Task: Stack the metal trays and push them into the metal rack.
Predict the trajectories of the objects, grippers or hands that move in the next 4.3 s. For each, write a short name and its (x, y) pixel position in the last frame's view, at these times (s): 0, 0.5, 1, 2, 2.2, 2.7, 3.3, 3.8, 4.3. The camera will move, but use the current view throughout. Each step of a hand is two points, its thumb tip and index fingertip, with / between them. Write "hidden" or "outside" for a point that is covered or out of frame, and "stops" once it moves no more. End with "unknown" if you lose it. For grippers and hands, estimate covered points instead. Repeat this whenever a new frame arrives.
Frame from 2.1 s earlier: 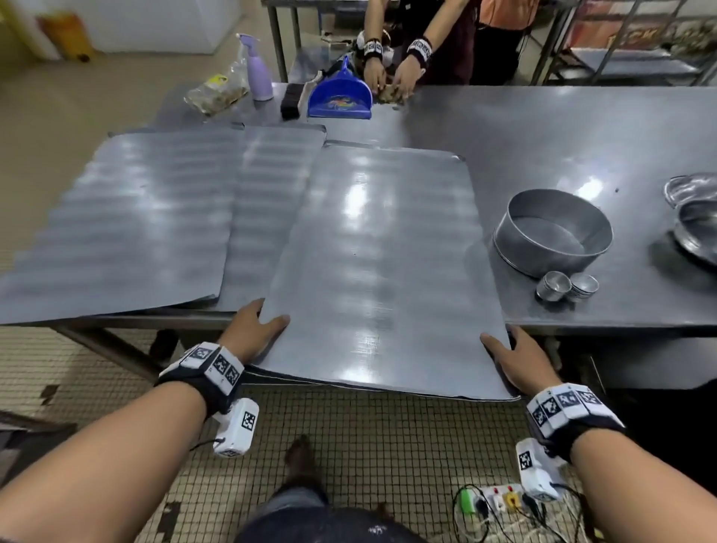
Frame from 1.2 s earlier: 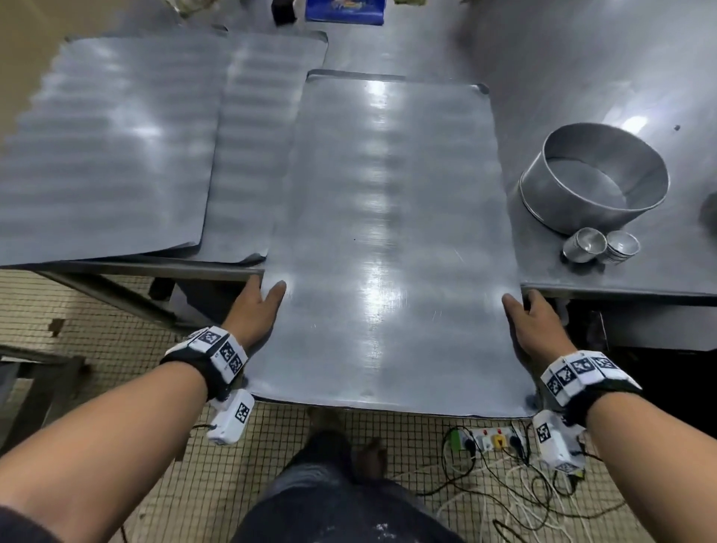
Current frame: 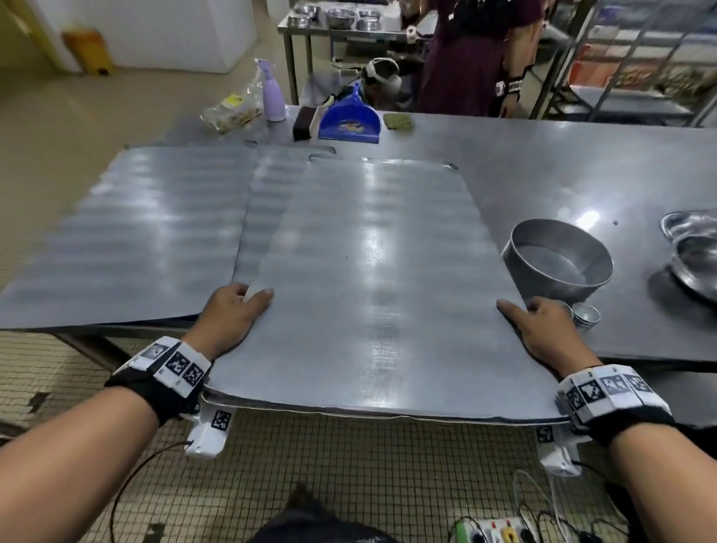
flat metal tray: (383, 266) (257, 113) (20, 24) outside outside outside outside outside outside
left hand: (272, 290)/(266, 305) (137, 173)/(137, 191) outside outside outside outside outside outside outside
right hand: (499, 301)/(511, 318) (399, 159)/(410, 177) (238, 75)/(248, 90) (8, 202)/(43, 202) outside/(11, 261) outside outside outside outside

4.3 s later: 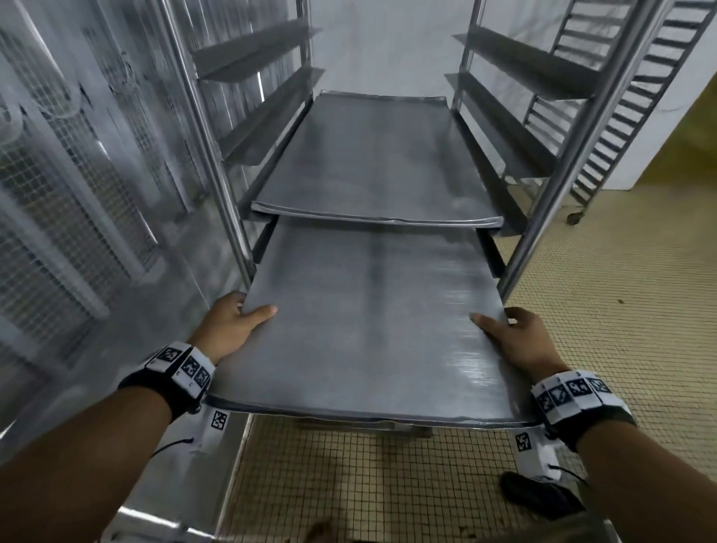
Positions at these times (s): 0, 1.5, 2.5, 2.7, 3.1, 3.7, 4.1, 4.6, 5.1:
flat metal tray: (376, 278) (378, 259) (370, 244) (392, 249) hidden hidden hidden hidden hidden
left hand: (280, 307)/(268, 311) (359, 351)/(348, 335) (408, 285)/(411, 274) (519, 346)/(522, 332) outside outside outside outside outside
right hand: (474, 315)/(485, 321) (397, 354)/(404, 332) (459, 310)/(461, 298) (568, 388)/(570, 394) outside outside outside outside unknown

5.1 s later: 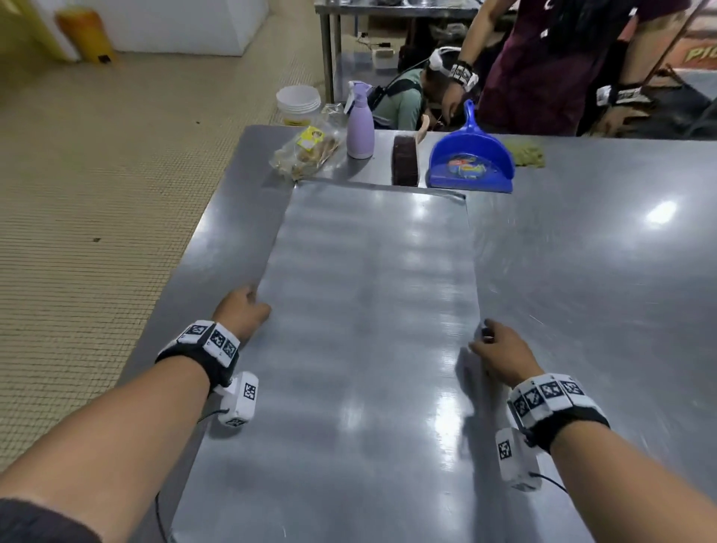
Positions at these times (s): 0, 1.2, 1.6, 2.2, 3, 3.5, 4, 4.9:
flat metal tray: (364, 336) (440, 373) (442, 390) (462, 426) (504, 490) (488, 465) (499, 512) outside
flat metal tray: (448, 298) (448, 298) (448, 298) (412, 489) outside outside outside outside
left hand: (269, 309)/(268, 298) outside/(419, 502) outside outside outside outside outside outside
right hand: (472, 345)/(479, 333) outside/(490, 503) outside outside outside/(647, 530) (640, 541)/(661, 540) outside outside

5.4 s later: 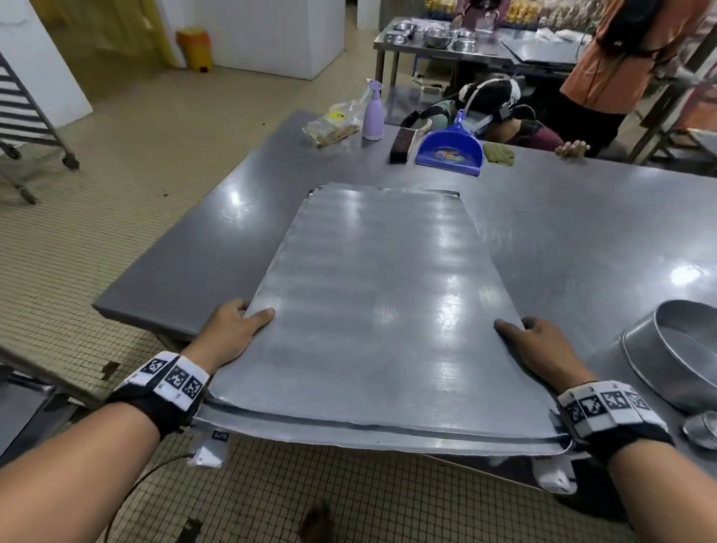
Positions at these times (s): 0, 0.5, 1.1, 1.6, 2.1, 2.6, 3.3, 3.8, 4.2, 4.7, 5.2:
flat metal tray: (384, 291) (345, 205) (316, 177) (211, 259) outside hidden outside outside outside outside hidden
flat metal tray: (381, 439) (360, 352) (399, 336) (377, 419) outside outside outside outside outside outside outside
left hand: (273, 310)/(265, 311) (231, 243)/(215, 254) (159, 304)/(143, 308) outside unknown
right hand: (498, 319)/(504, 335) (458, 224)/(467, 240) (430, 151)/(421, 160) (368, 169)/(354, 175) (120, 271)/(136, 279) outside outside outside outside outside outside

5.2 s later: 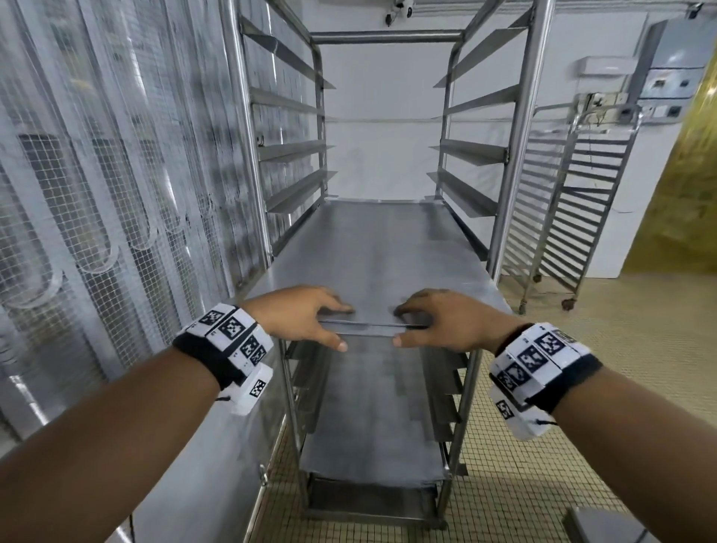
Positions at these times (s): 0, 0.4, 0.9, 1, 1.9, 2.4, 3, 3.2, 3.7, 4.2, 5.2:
flat metal tray: (383, 253) (380, 235) (375, 217) (374, 215) (385, 222) stops
flat metal tray: (375, 329) (379, 294) (376, 266) (377, 260) (385, 269) stops
tall metal tray rack: (383, 280) (383, 280) (383, 280) (383, 280) (377, 245) (378, 231) (373, 215) (378, 211) (397, 202) (397, 192) (402, 181)
left hand: (347, 348)/(354, 306) (360, 301)/(346, 291) (357, 267)/(347, 266) (358, 261)/(349, 260) (274, 179)/(244, 177) (266, 173)/(252, 180) (283, 168)/(273, 173) (289, 166)/(279, 172) (314, 161)/(301, 166) (326, 157)/(315, 162) (342, 152)/(332, 158)
right hand: (395, 340)/(396, 311) (399, 299)/(406, 295) (400, 268)/(406, 266) (398, 259)/(404, 261) (500, 189)/(512, 207) (502, 176)/(510, 188) (486, 169)/(493, 184) (481, 168)/(489, 181) (481, 162)/(490, 174) (473, 159)/(480, 171) (461, 155)/(466, 163)

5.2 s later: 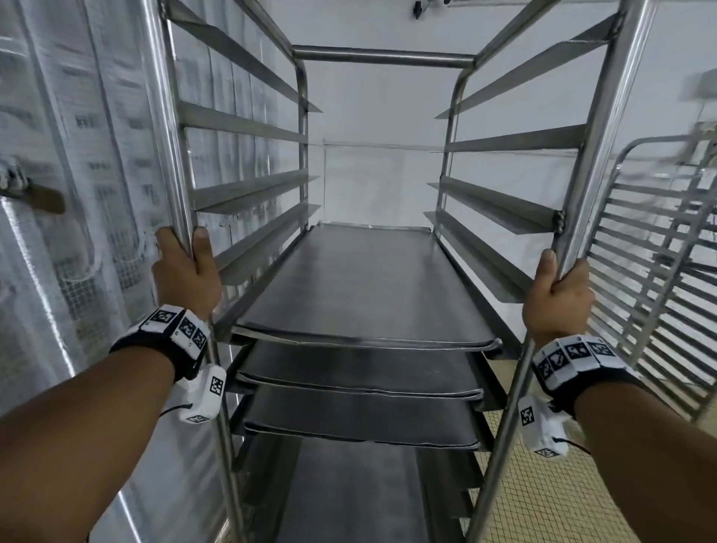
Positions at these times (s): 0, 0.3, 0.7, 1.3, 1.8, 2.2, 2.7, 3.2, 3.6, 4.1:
tall metal tray rack: (370, 325) (344, 289) (343, 264) (371, 240) (375, 230) (370, 220) (369, 214) (381, 209) (387, 206) (386, 204)
left hand: (197, 227)/(182, 237) (209, 209)/(195, 215) (239, 200)/(229, 208) (280, 192)/(270, 198) (298, 187)/(286, 192) (303, 183)/(294, 188) (309, 180)/(303, 186) (326, 178)/(318, 184) (335, 177)/(328, 184) (338, 177)/(331, 182)
right hand: (560, 255)/(567, 273) (498, 237)/(510, 252) (473, 220)/(483, 238) (467, 207)/(474, 221) (461, 199)/(467, 213) (449, 196)/(453, 208) (440, 193)/(446, 203) (441, 188)/(446, 198) stops

